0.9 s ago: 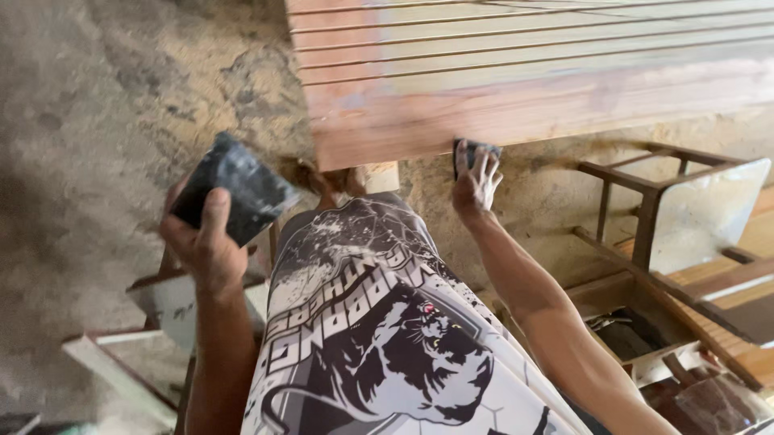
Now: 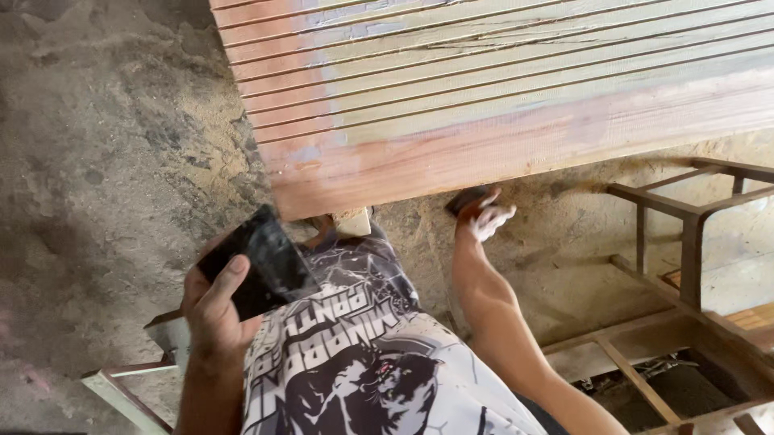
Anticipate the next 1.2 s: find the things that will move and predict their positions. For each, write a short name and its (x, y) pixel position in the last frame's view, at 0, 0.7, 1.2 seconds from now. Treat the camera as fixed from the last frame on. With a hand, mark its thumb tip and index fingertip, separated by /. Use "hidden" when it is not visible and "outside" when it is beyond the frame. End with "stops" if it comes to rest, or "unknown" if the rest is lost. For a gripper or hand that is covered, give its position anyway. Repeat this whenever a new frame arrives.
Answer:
wide black putty scraper: (259, 262) (127, 339) (187, 304)
small dark putty scraper: (468, 201) (486, 228) (415, 218)
left hand: (240, 245)/(246, 221) (115, 336)/(118, 333) (166, 292)/(159, 297)
right hand: (487, 178)/(522, 187) (527, 226)/(506, 215) (444, 168)/(434, 167)

